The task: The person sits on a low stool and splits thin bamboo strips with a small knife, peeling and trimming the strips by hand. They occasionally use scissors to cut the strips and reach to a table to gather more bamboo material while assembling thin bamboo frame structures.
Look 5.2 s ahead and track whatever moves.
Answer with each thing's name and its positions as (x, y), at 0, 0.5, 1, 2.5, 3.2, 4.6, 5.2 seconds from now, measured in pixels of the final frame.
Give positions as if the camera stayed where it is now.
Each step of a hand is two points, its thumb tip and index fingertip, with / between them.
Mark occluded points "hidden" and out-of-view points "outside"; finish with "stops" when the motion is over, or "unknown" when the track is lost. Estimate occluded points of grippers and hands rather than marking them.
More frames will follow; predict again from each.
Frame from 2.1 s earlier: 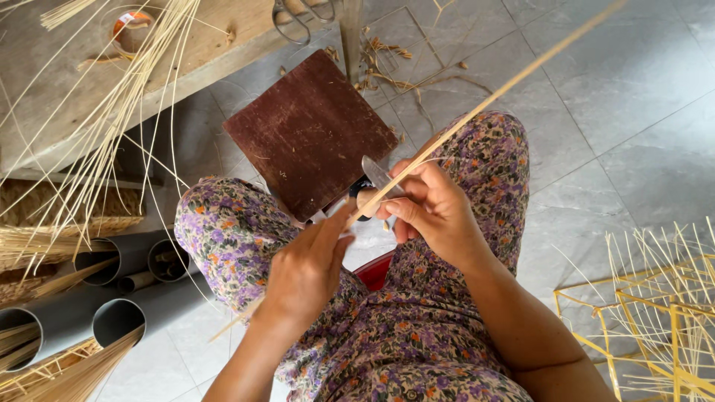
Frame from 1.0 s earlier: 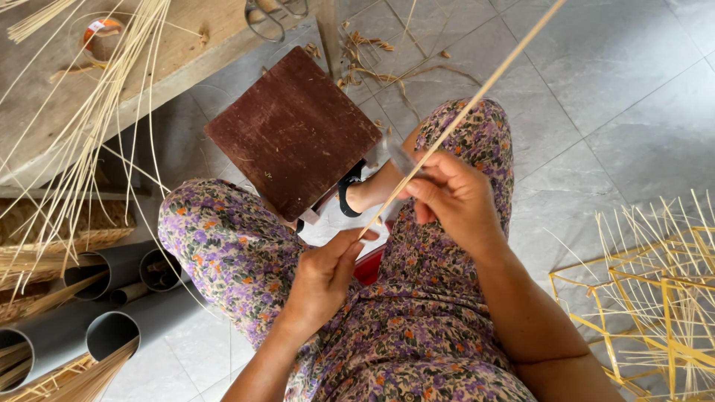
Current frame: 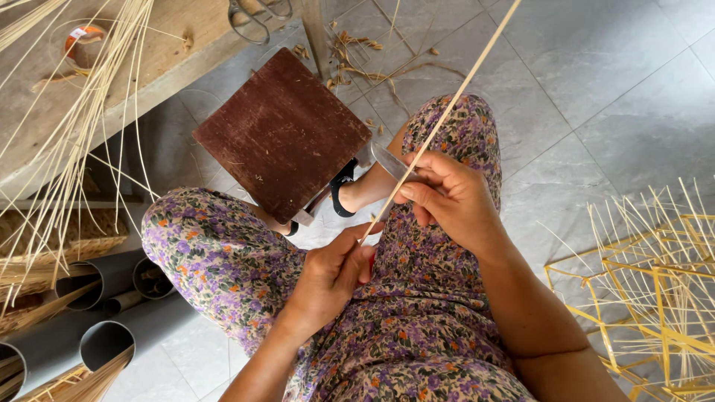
small black-handled knife: (422, 185) (493, 151) (431, 169) (590, 115) (430, 201) hidden (714, 184)
thin bamboo strip: (440, 123) (463, 146) (448, 117) (464, 170) (447, 122) (517, 177) (377, 141)
left hand: (367, 253)/(376, 231) (324, 300)/(337, 289) (370, 247)/(371, 224) (324, 290)/(338, 279) (365, 233)/(383, 226) (443, 259)/(459, 227) (371, 172)/(389, 176)
right hand: (410, 187)/(406, 160) (477, 133)/(476, 113) (423, 168)/(419, 148) (586, 80)/(588, 68) (398, 194)/(389, 190) outside (632, 194)/(616, 202)

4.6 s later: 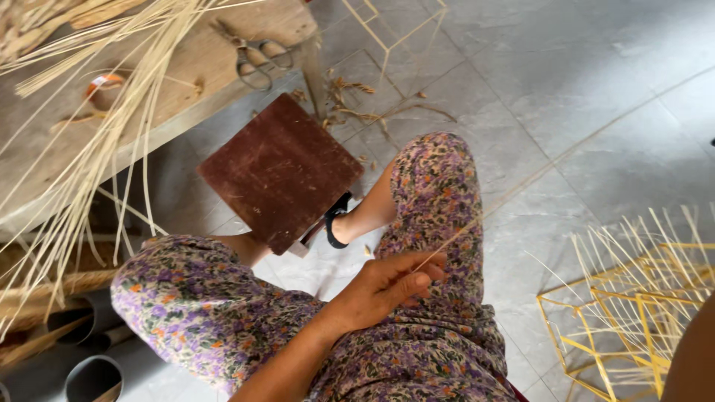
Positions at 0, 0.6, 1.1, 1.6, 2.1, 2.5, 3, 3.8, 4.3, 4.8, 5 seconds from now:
small black-handled knife: hidden (670, 214) (475, 353) (611, 175) (465, 208) (553, 90) (415, 202) (449, 180) (521, 136) (411, 206) (441, 190)
thin bamboo strip: (492, 209) (368, 176) (373, 165) (320, 191) (383, 189) (412, 188) (386, 183) (404, 180) (457, 136) (398, 167) (395, 192)
thin bamboo strip: hidden (495, 359) (376, 357) (362, 334) stops
left hand: (428, 285)/(443, 255) (361, 205)/(379, 208) (366, 193)/(378, 185) (328, 156)/(340, 141) (394, 167)/(407, 148) (336, 255)/(350, 253) (350, 226)/(362, 223) (310, 203)/(319, 205) (135, 254)/(143, 255) (339, 268)/(348, 254) (303, 299)/(320, 295)
right hand: (651, 8)/(635, 25) (600, 223)/(588, 231) (464, 347)/(440, 309) (589, 181)/(583, 186) (435, 159)/(423, 144) (558, 34)/(553, 48) (398, 184)/(384, 182) (425, 164)/(419, 170) (505, 107)/(502, 115) (386, 191)/(378, 196) (416, 171)/(407, 175)

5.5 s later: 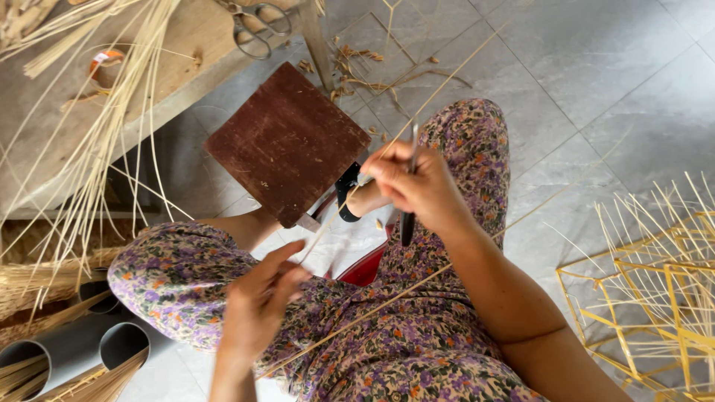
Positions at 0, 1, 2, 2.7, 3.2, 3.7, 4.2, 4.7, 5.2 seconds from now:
small black-handled knife: (411, 181) (419, 238) (416, 243) (433, 213) (407, 247) (392, 276) (391, 266) (422, 224) (469, 180)
thin bamboo strip: (391, 143) (358, 169) (400, 176) (408, 180) (398, 178) (393, 178) (393, 177) (400, 184) (378, 199)
left hand: (299, 275)/(298, 248) (325, 245)/(346, 240) (351, 263)/(366, 254) (341, 276)/(354, 270) (346, 266)/(353, 258) (347, 256)/(350, 251) (344, 262)/(346, 256) (301, 307)/(306, 299) (197, 361)/(199, 336)
right hand: (376, 166)/(369, 172) (425, 189)/(373, 197) (394, 226)/(378, 199) (414, 195)/(399, 171) (387, 233)/(372, 213) (367, 259)/(353, 239) (369, 248)/(359, 236) (406, 202)/(398, 191) (462, 148)/(456, 133)

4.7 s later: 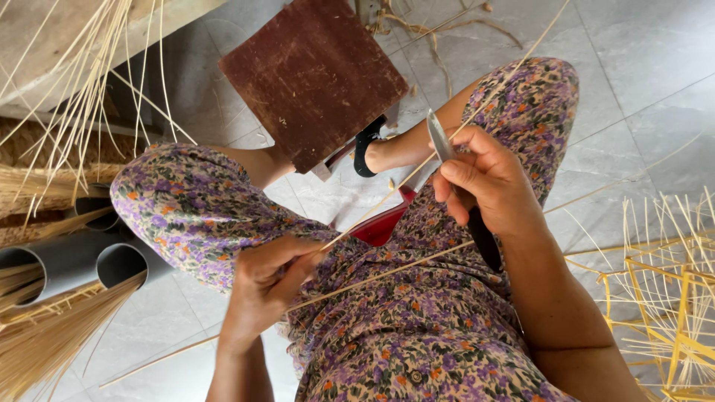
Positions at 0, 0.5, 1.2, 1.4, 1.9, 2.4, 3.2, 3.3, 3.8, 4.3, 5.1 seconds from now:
small black-handled knife: (461, 190) (522, 149) outside (408, 68) (479, 256) (502, 171) (457, 199) (439, 200) (438, 178) (432, 233) (431, 190)
thin bamboo strip: (447, 141) (415, 155) outside outside hidden hidden hidden hidden hidden hidden hidden
thin bamboo strip: (374, 278) (374, 278) (374, 278) (374, 278) (331, 300) (417, 221) (451, 103) (432, 127) (365, 133) (217, 174) (319, 178)
left hand: (315, 257)/(322, 250) (200, 293)/(203, 270) (23, 158)/(40, 158) (58, 119)/(69, 116) (84, 139)/(87, 132) (121, 138)/(100, 116) (368, 196)/(388, 189) (382, 194)/(403, 178) (322, 202)/(350, 167) (374, 111)/(365, 71) (407, 159)/(408, 113)
right hand: (449, 163)/(441, 149) (525, 110)/(521, 92) outside (369, 30)/(349, 24) (438, 271)/(445, 258) (447, 184)/(447, 162) (458, 165)/(425, 146) (428, 178)/(408, 145) (428, 116)/(414, 105) (416, 197)/(393, 190) (450, 191)/(425, 101)

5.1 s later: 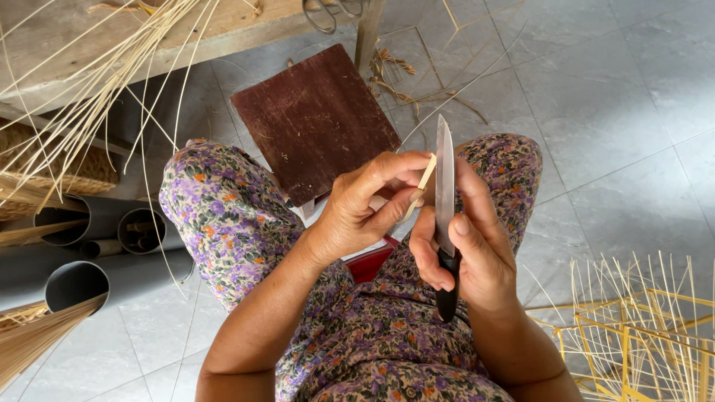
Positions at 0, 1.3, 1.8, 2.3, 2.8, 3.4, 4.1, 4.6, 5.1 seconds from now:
small black-handled knife: (446, 218) (445, 217) (445, 215) (446, 211) (433, 209) (439, 207) (419, 206) (430, 186) (433, 197)
thin bamboo strip: (420, 179) (424, 166) (425, 167) (428, 166) (417, 161) (425, 158) (435, 155) (465, 147) (503, 146)
left hand: (417, 195)/(426, 157) (418, 187)/(427, 161) (415, 187)/(427, 162) (421, 183)/(426, 165) (409, 171)/(412, 161) (419, 180)/(420, 176) (409, 176)/(400, 164) (373, 174)/(368, 168) (377, 215)/(388, 190)
right hand: (466, 217)/(442, 149) (462, 220)/(454, 158) (464, 215)/(448, 156) (459, 205)/(441, 153) (444, 203)/(429, 156) (450, 195)/(436, 163) (419, 198)/(416, 166) (425, 182)/(427, 154) (421, 200)/(449, 176)

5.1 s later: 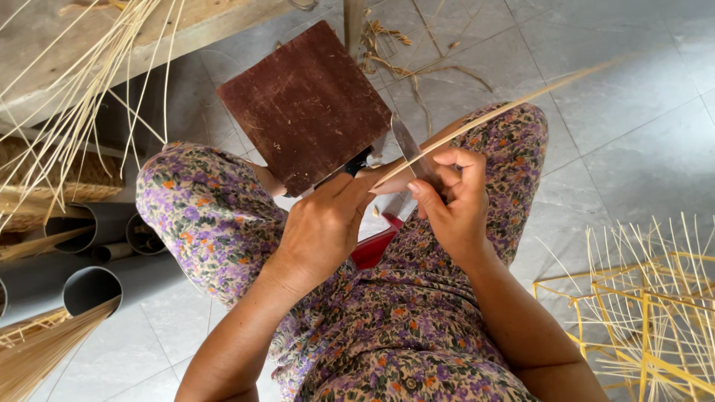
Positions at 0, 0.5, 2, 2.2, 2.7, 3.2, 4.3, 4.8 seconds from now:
small black-handled knife: (427, 176) (472, 155) (459, 184) (424, 212) (420, 207) (482, 150) (484, 151) (422, 187)
thin bamboo strip: (486, 117) (469, 144) (457, 181) (435, 183) (425, 182) (447, 178) (396, 181) (419, 162)
left hand: (367, 201)/(375, 173) (303, 271)/(319, 256) (330, 302)/(351, 308) (362, 258)/(386, 264) (355, 271)/(369, 282) (326, 317)/(339, 328) (357, 241)/(372, 249) (378, 222)/(389, 227)
right hand: (415, 180)/(442, 152) (465, 152)/(470, 125) (455, 189)/(460, 168) (415, 222)/(417, 202) (414, 216)/(413, 192) (474, 147)/(475, 137) (482, 146)/(469, 130) (401, 185)/(400, 185)

